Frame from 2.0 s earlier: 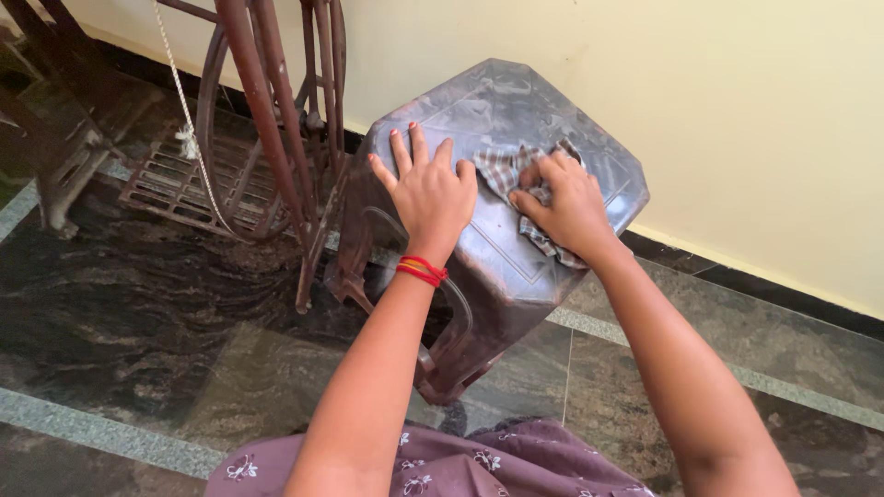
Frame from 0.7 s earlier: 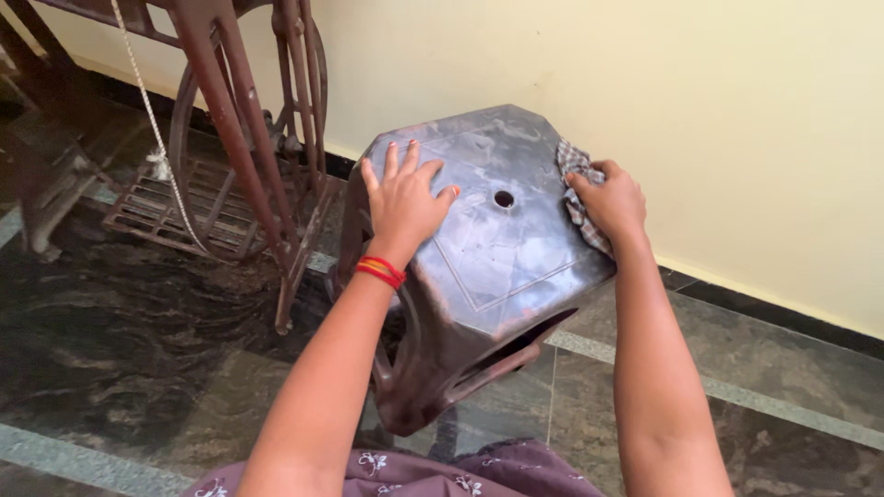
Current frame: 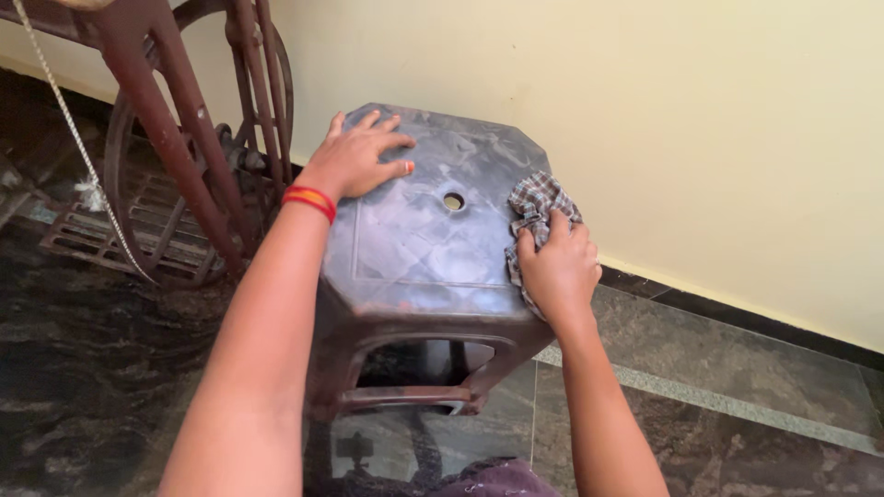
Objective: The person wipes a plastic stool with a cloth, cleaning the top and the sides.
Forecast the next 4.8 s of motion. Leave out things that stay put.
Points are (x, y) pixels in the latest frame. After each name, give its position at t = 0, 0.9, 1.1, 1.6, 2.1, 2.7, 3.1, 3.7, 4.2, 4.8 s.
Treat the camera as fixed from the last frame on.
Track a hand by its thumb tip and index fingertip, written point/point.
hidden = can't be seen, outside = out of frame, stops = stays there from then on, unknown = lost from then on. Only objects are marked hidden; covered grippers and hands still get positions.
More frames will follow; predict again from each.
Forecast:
checkered cloth: (539, 221) (466, 210) (446, 243) (372, 296) (469, 302) (484, 267) (530, 268) (568, 384) (518, 318) (486, 346)
gray-brown plastic stool: (435, 255) (415, 243) (415, 282) stops
left hand: (408, 170)/(409, 145) (428, 202)/(408, 168) (418, 198)/(409, 161) (436, 217)/(405, 173) (437, 227)/(404, 176) (434, 230)/(404, 176) (430, 228)/(401, 176) (427, 226)/(399, 176) unknown
right hand: (521, 233)/(556, 213) (436, 228)/(452, 218) (405, 267)/(414, 247) (325, 330)/(308, 300) (446, 318)/(445, 305) (462, 295)/(479, 274) (525, 281)/(540, 269) (565, 362)/(558, 344) (479, 314)/(514, 304) (483, 344)/(514, 331)

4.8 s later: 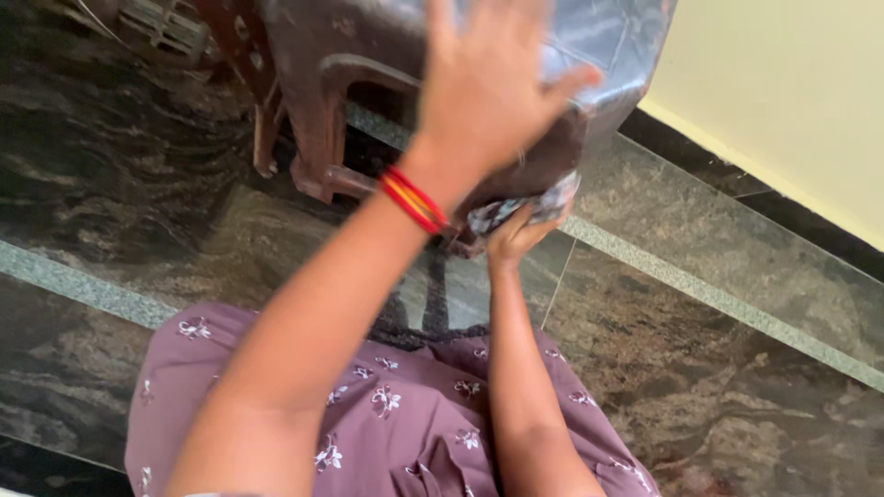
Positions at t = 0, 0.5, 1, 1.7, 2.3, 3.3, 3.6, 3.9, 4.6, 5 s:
checkered cloth: (528, 207) (551, 208) (519, 236) (489, 262) (505, 236) (479, 260) (490, 248) (499, 244) (455, 243) (392, 203)
left hand: (589, 71)/outside (596, 136)/(615, 74) (598, 129)/(626, 69) (603, 126)/(628, 72) (603, 129)/(622, 76) (600, 126)/(622, 68) (599, 126)/(620, 68) (596, 126)/(621, 67) (335, 147)/(302, 112) (280, 130)/(307, 118)
right hand: (525, 204)/(566, 197) (521, 183)/(583, 189) (448, 236)/(479, 227) (450, 253)/(464, 244) (508, 227)/(513, 218) (445, 253)/(459, 246) (452, 253)/(460, 241) (494, 249)/(507, 244) (443, 249)/(470, 236) (381, 227)/(362, 198)

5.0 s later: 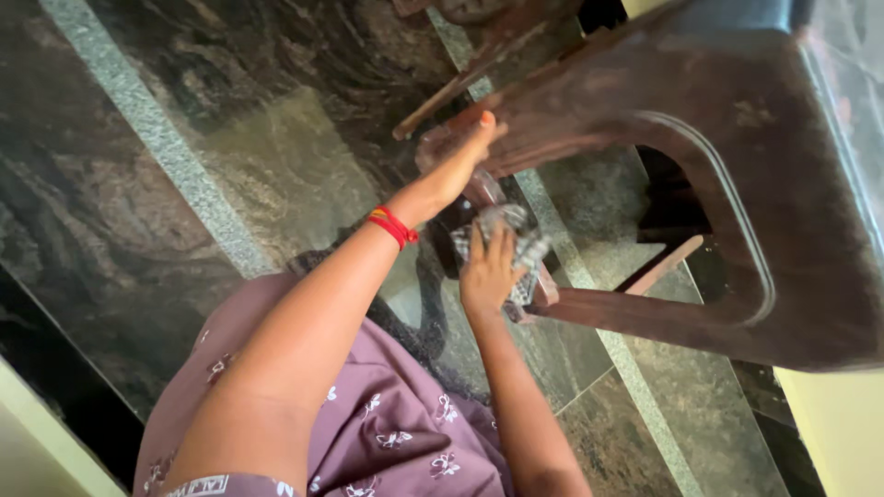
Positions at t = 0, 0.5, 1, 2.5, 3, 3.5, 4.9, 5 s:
checkered cloth: (503, 246) (486, 191) (449, 195) outside outside outside (641, 327) (590, 317)
left hand: (480, 130)/(493, 127) (405, 97)/(445, 110) (413, 98)/(457, 118) outside outside outside outside outside
right hand: (476, 259)/(478, 224) (428, 167)/(438, 158) (421, 158)/(434, 148) outside outside outside (605, 332)/(640, 331) (561, 326)/(584, 317)

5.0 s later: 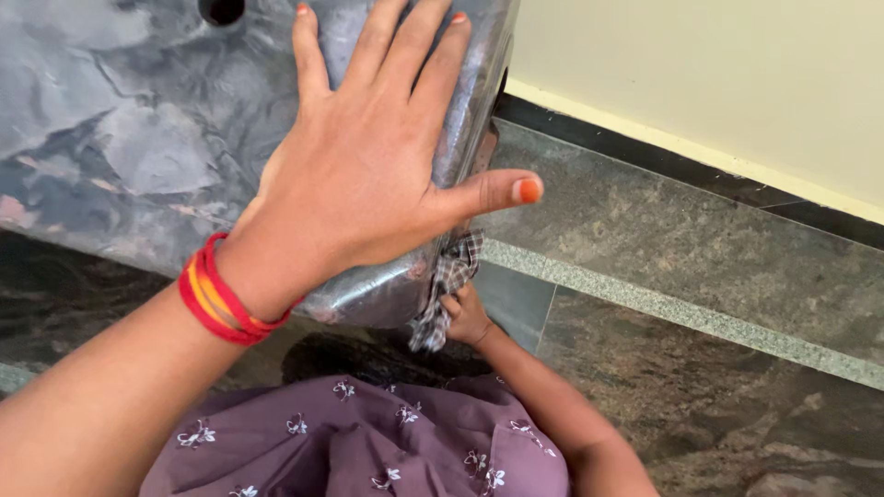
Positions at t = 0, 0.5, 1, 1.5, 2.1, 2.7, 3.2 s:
checkered cloth: (447, 287) (481, 243) hidden hidden hidden (502, 189) (524, 131)
left hand: (534, 196)/(446, 19) (529, 181)/(448, 21) (524, 180)/(446, 21) (528, 187)/(446, 21) (530, 188)/(448, 21) (530, 196)/(450, 26) (532, 196)/(453, 25)
right hand: (431, 313)/(434, 297) (460, 259)/(468, 234) (527, 131)/(533, 116) (493, 159)/(494, 152) (488, 130)/(487, 124) (497, 135)/(489, 145) (509, 65)/(497, 70)

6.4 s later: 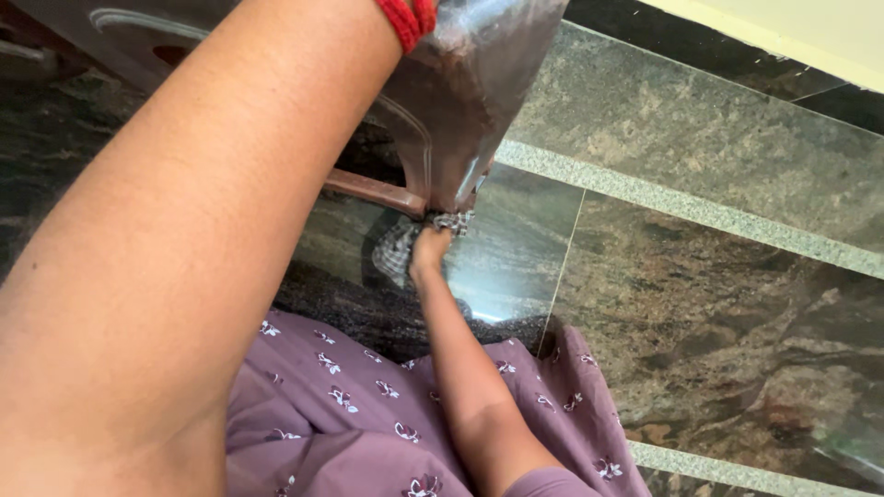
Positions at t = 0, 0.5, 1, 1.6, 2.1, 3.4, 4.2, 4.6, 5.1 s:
checkered cloth: (421, 240) (464, 217) outside outside outside outside outside outside outside
right hand: (431, 228)/(431, 222) (478, 199)/(474, 194) outside outside outside outside outside outside outside

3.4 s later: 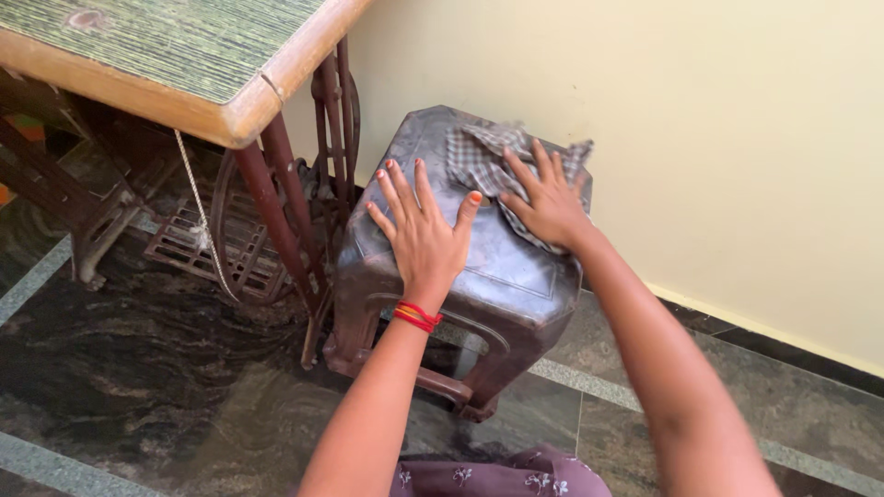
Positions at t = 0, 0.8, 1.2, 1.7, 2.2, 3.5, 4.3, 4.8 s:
checkered cloth: (508, 168) (514, 209) (484, 192) (448, 145) (463, 116) (395, 183) (520, 148) (508, 210)
left hand: (475, 195)/(413, 161) (465, 190)/(402, 163) (462, 190)/(400, 163) (465, 192)/(404, 171) (467, 193)/(404, 173) (422, 223)/(389, 185) (444, 199)/(422, 185) (453, 194)/(411, 183)
right hand: (500, 201)/(502, 162) (498, 188)/(477, 167) (456, 251)/(445, 219) (423, 197)/(414, 166) (438, 141)/(444, 121) (387, 251)/(359, 220) (488, 167)/(486, 145) (478, 256)/(464, 230)

